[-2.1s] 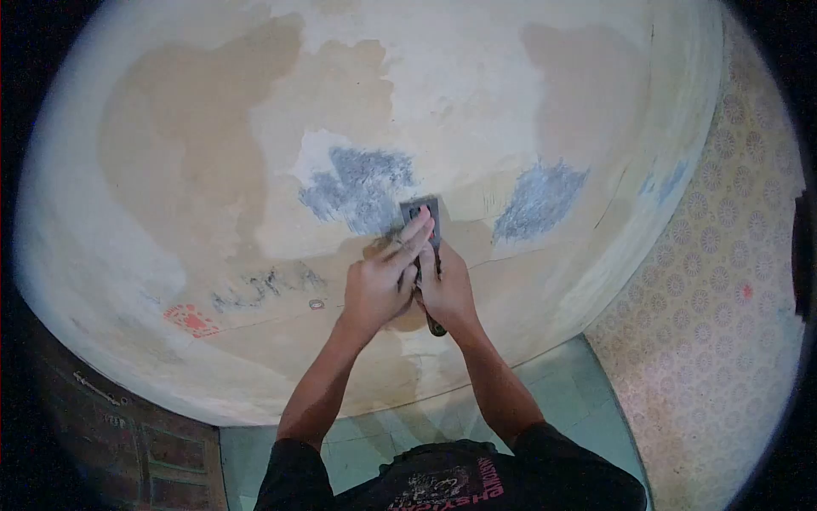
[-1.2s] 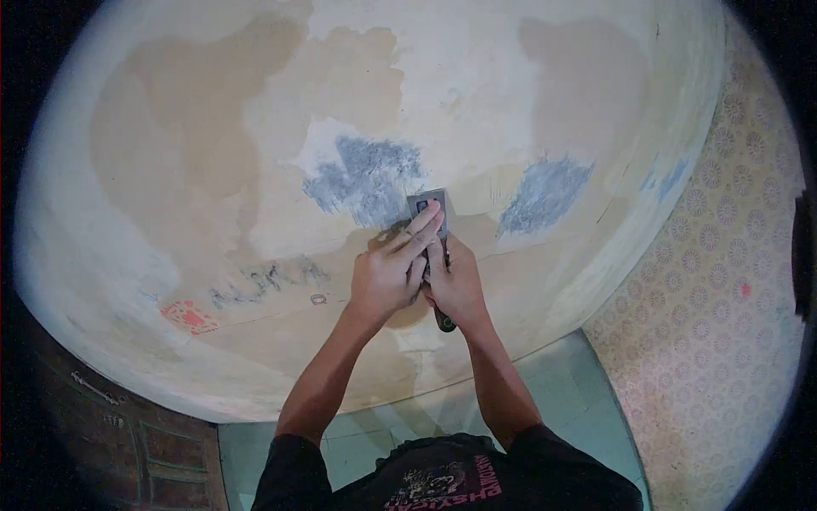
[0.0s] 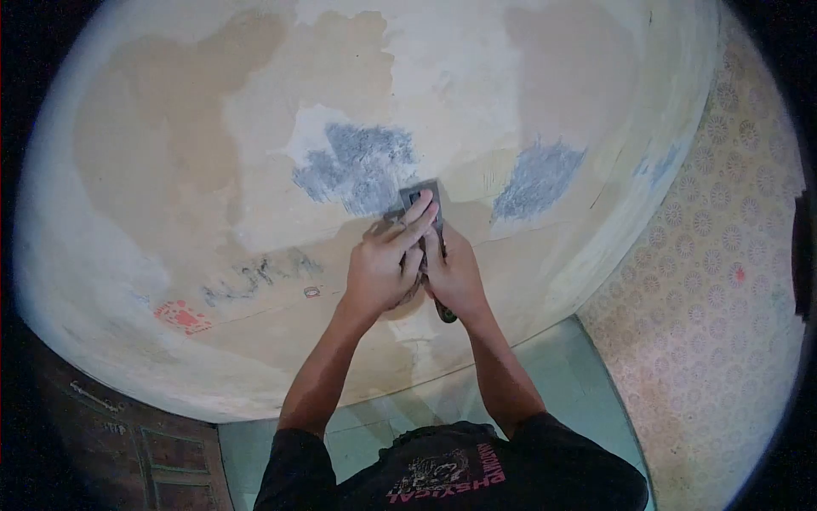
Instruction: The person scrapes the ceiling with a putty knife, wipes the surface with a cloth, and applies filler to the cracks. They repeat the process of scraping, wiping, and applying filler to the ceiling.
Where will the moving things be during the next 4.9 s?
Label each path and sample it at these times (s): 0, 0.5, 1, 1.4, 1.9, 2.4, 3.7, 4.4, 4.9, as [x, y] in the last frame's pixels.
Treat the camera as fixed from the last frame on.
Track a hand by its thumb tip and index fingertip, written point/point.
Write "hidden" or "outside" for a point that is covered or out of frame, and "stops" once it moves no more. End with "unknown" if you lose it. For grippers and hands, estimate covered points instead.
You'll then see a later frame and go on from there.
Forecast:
putty knife with black and green handle: [434, 230] [431, 217] [426, 209] [426, 218] [430, 213] [428, 214] [450, 205] [453, 184] [458, 216]
small crumpled cloth: [411, 289] [407, 270] [400, 271] [402, 279] [405, 275] [404, 278] [423, 281] [429, 259] [435, 288]
left hand: [411, 242]/[437, 206] [404, 230]/[428, 191] [402, 224]/[422, 186] [398, 229]/[423, 191] [407, 227]/[427, 187] [404, 225]/[427, 192] [425, 222]/[449, 186] [429, 199]/[451, 163] [434, 229]/[457, 194]
right hand: [427, 222]/[421, 234] [423, 219]/[418, 221] [420, 211]/[414, 216] [419, 214]/[414, 221] [423, 216]/[418, 222] [420, 216]/[417, 211] [440, 202]/[434, 199] [442, 192]/[432, 197] [448, 209]/[442, 203]

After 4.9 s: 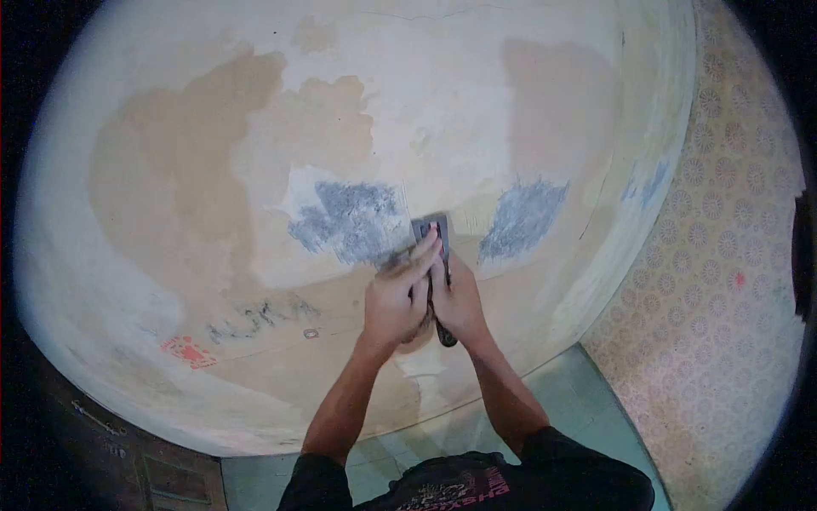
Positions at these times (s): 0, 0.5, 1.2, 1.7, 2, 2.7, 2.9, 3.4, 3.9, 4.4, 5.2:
putty knife with black and green handle: [442, 259] [436, 250] [430, 240] [428, 211] [427, 211] [426, 195] [434, 240] [428, 229] [423, 190] [425, 234] [420, 241]
small crumpled cloth: [423, 327] [417, 313] [412, 313] [401, 290] [403, 291] [413, 278] [420, 313] [414, 304] [414, 274] [413, 312] [405, 315]
left hand: [420, 273]/[439, 240] [411, 266]/[430, 233] [408, 256]/[424, 221] [402, 239]/[423, 200] [398, 231]/[421, 196] [404, 223]/[424, 183] [411, 254]/[433, 220] [402, 245]/[423, 212] [399, 218]/[420, 182] [401, 253]/[420, 219] [395, 254]/[416, 221]
right hand: [432, 254]/[428, 248] [429, 248]/[422, 244] [425, 232]/[421, 226] [421, 221]/[413, 229] [422, 218]/[413, 229] [420, 193]/[416, 197] [427, 230]/[423, 225] [422, 224]/[414, 216] [419, 194]/[413, 195] [421, 237]/[413, 238] [413, 235]/[407, 238]

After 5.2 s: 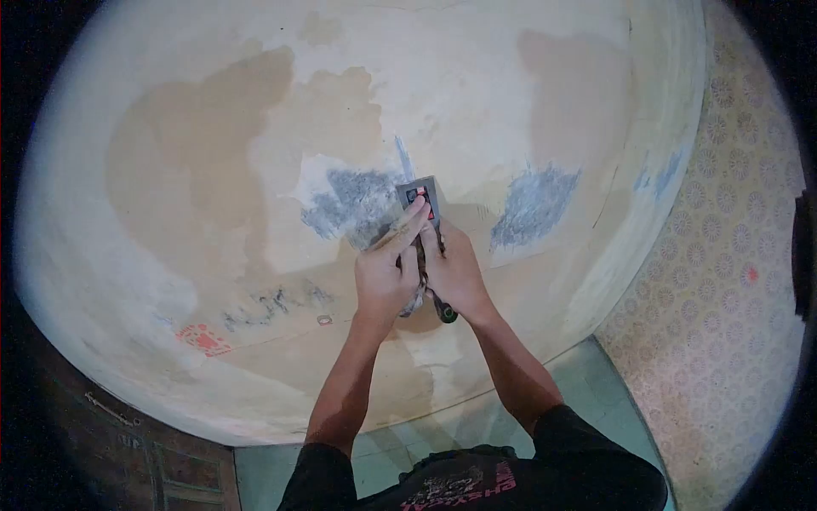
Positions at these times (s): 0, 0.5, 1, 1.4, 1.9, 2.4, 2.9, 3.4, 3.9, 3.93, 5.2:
putty knife with black and green handle: [430, 226] [424, 188] [431, 231] [430, 221] [431, 198] [434, 215] [429, 194] [454, 275] [481, 431] stops
small crumpled cloth: [415, 299] [407, 269] [412, 303] [410, 295] [410, 267] [412, 285] [410, 266] [427, 328] [448, 456] [450, 457] [457, 451]
left hand: [406, 239]/[426, 206] [397, 211]/[417, 173] [405, 237]/[428, 205] [401, 225]/[425, 196] [401, 204]/[425, 173] [406, 225]/[428, 193] [403, 205]/[423, 174] [429, 275]/[437, 257] [463, 425]/[459, 416] [463, 425]/[459, 420] [459, 417]/[462, 422]
right hand: [423, 219]/[418, 224] [420, 190]/[413, 199] [425, 222]/[418, 241] [421, 211]/[415, 227] [426, 195]/[417, 209] [426, 211]/[418, 222] [424, 190]/[419, 198] [447, 260]/[447, 281] [475, 436]/[479, 443] [474, 438]/[477, 443] [481, 435]/[483, 434]

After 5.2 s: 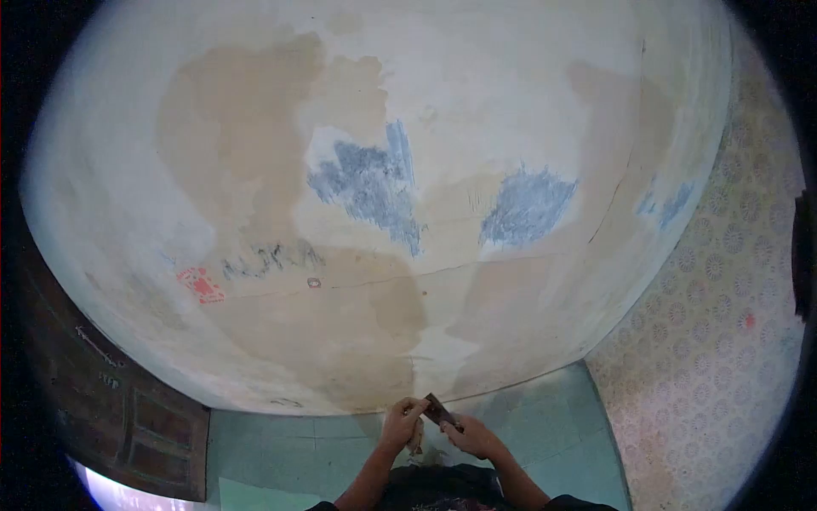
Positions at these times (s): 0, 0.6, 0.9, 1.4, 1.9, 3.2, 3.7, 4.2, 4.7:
putty knife with black and green handle: [447, 419] [398, 402] [422, 328] [439, 268] [439, 251] [437, 262] [438, 247] [439, 264] [437, 247]
small crumpled cloth: [416, 437] [379, 410] [404, 376] [427, 328] [429, 313] [425, 321] [424, 307] [426, 323] [424, 307]
left hand: [424, 403]/[427, 410] [377, 372]/[380, 379] [412, 323]/[414, 340] [429, 265]/[436, 279] [431, 248]/[439, 258] [429, 249]/[434, 270] [427, 236]/[436, 258] [430, 250]/[439, 270] [429, 237]/[438, 261]
right hand: [442, 425]/[445, 426] [398, 417]/[407, 387] [425, 341]/[439, 309] [441, 283]/[448, 252] [442, 269]/[447, 242] [443, 271]/[450, 239] [441, 265]/[454, 232] [444, 273]/[455, 240] [443, 261]/[451, 229]

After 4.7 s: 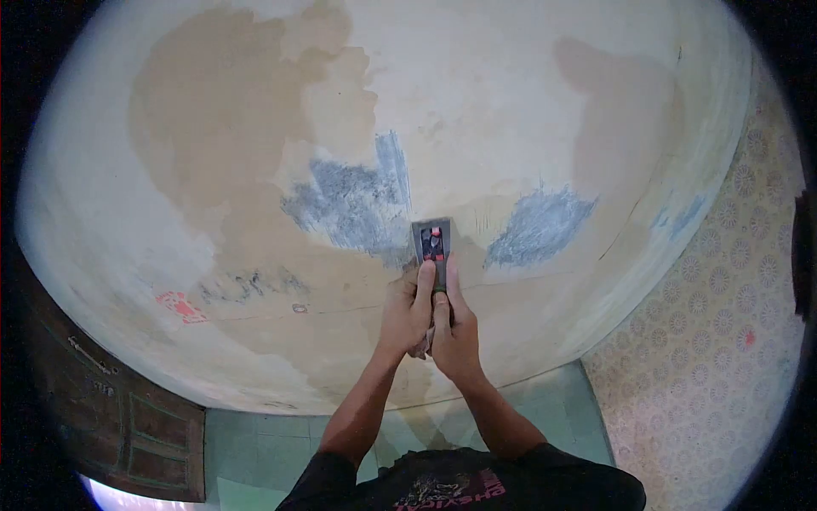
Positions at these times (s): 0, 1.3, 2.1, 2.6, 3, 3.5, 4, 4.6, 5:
left hand: [429, 268]/[438, 291] [426, 257]/[442, 282] [428, 256]/[443, 279] [428, 258]/[443, 283] [423, 264]/[437, 285] [414, 254]/[435, 277] [417, 258]/[434, 280] [420, 252]/[433, 273] [423, 254]/[436, 279]

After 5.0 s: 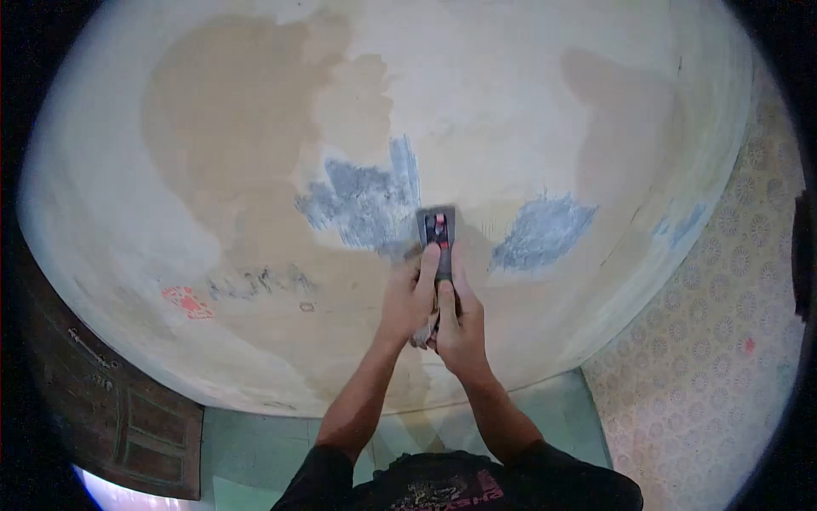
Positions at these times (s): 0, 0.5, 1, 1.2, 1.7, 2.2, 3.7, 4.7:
putty knife with black and green handle: [443, 267] [446, 284] [446, 271] [448, 288] [448, 265] [447, 280] [442, 249] [437, 243]
small crumpled cloth: [425, 333] [431, 348] [431, 336] [432, 348] [431, 333] [430, 342] [427, 319] [423, 313]
left hand: [431, 254]/[442, 279] [436, 265]/[447, 285] [435, 254]/[447, 274] [436, 269]/[448, 288] [434, 250]/[450, 272] [436, 258]/[447, 281] [425, 227]/[445, 254] [426, 228]/[442, 251]
right hand: [446, 290]/[457, 253] [451, 300]/[457, 267] [450, 290]/[461, 258] [451, 306]/[460, 270] [452, 288]/[463, 250] [451, 290]/[460, 253] [445, 268]/[449, 234] [442, 266]/[446, 226]

